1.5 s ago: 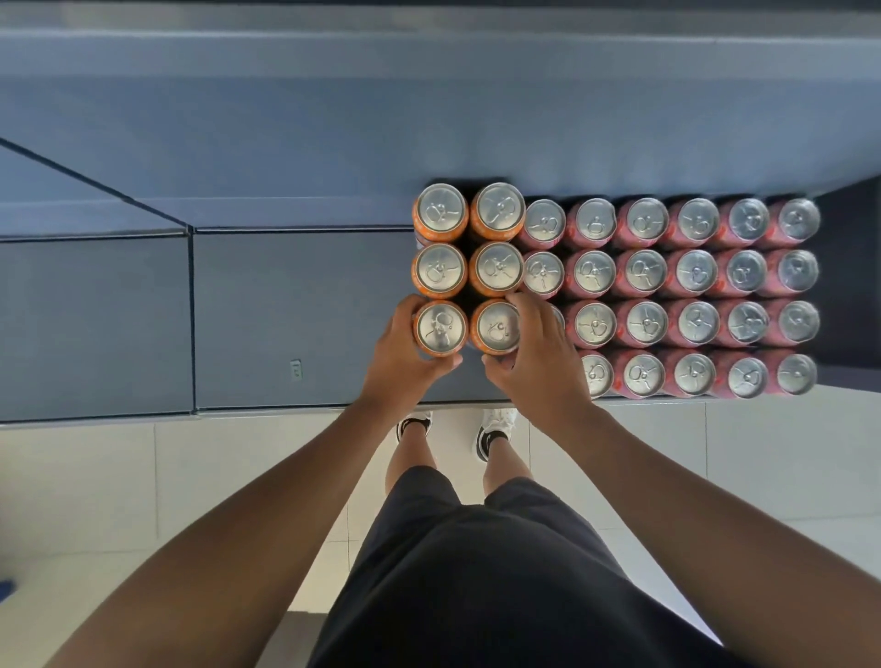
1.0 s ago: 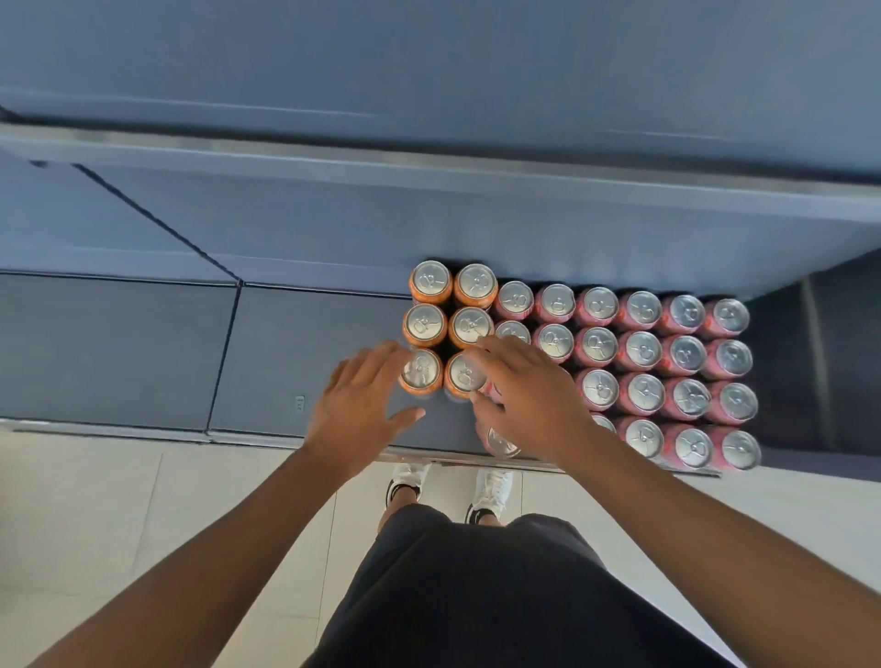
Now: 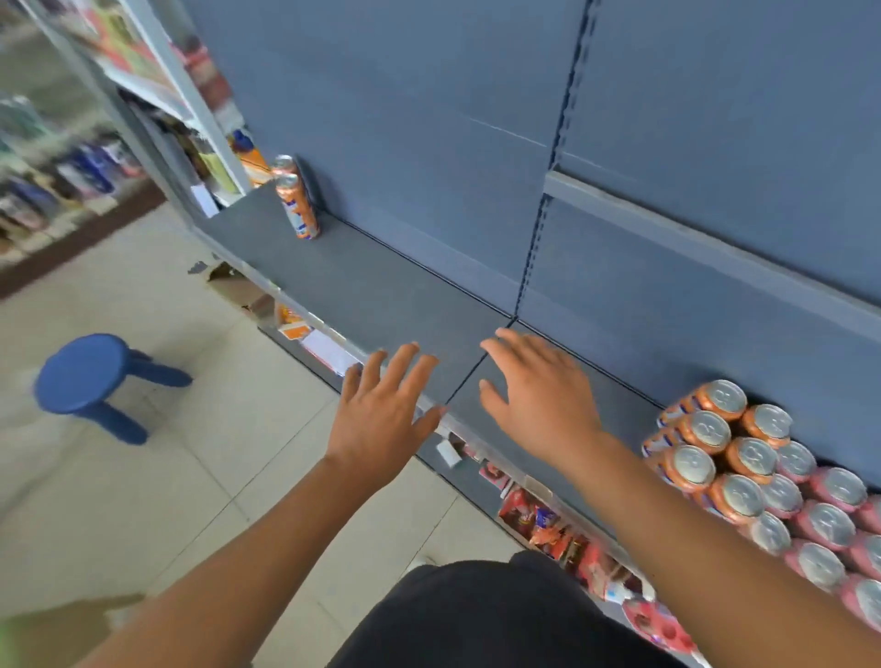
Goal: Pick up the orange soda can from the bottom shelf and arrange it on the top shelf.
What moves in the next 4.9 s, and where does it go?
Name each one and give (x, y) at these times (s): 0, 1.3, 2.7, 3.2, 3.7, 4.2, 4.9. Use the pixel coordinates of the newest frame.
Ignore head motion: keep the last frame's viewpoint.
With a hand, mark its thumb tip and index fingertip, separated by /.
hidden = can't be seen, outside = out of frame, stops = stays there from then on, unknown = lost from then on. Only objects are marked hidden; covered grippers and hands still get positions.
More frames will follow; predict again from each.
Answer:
orange soda can: (288, 172) (288, 172) (282, 173) (290, 176) (246, 143) (226, 134) (242, 144)
orange soda can: (297, 209) (297, 209) (299, 207) (300, 221) (283, 206) (275, 180) (277, 185)
left hand: (440, 409)/(426, 362) (184, 221)/(160, 200) (271, 176)/(274, 149) (288, 179)/(286, 169) (234, 111)/(254, 129) (213, 108)/(238, 129) (217, 114)/(249, 141)
right hand: (485, 382)/(491, 344) (232, 186)/(237, 174) (269, 190)/(293, 182) (267, 198)/(296, 192) (269, 156)/(283, 179) (242, 134)/(261, 144) (244, 127)/(279, 128)

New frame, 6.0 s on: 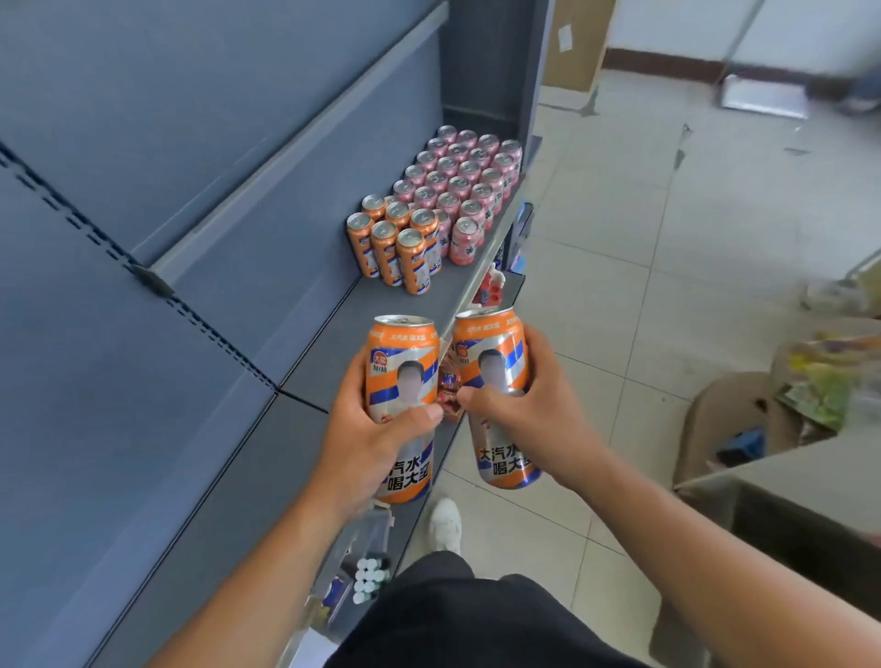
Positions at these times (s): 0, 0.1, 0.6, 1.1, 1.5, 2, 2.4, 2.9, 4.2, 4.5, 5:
orange soda can: (402, 408) (418, 369) (461, 233) (495, 185) (477, 182) (444, 207) (431, 228) (438, 257) stops
orange soda can: (497, 397) (503, 365) (528, 230) (554, 163) (515, 142) (464, 174) (446, 198) (450, 227) stops
left hand: (440, 413)/(413, 355) (452, 375)/(427, 322) (487, 227)/(470, 197) (515, 173)/(491, 156) (488, 164)/(459, 157) (464, 187)/(421, 199) (456, 222)/(418, 219) (456, 245)/(422, 253) (454, 240)/(424, 248) (453, 236)/(415, 252) (483, 232)/(460, 215)
right hand: (463, 395)/(488, 339) (471, 363)/(496, 308) (503, 215)/(528, 184) (534, 155)/(535, 135) (497, 139)/(493, 120) (455, 179)/(441, 158) (450, 212)/(432, 190) (455, 241)/(438, 219) (455, 241)/(444, 224) (459, 227)/(448, 212) (494, 167)/(485, 153)

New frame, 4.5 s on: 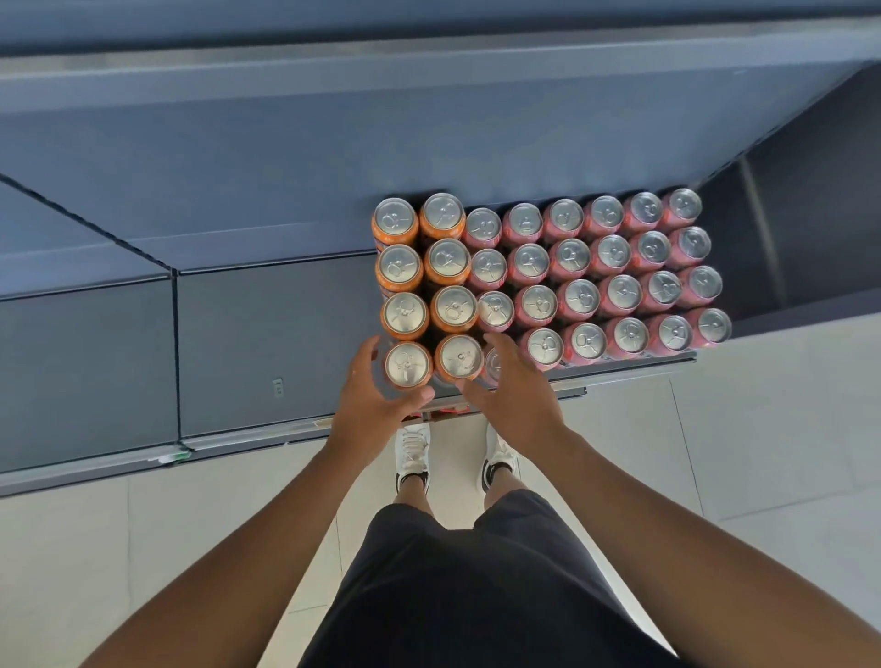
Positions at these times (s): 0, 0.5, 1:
left hand: (434, 385)/(386, 338) (503, 398)/(508, 349) (484, 383)/(484, 344)
right hand: (460, 381)/(483, 342) (634, 344)/(657, 310) (643, 359)/(648, 325)

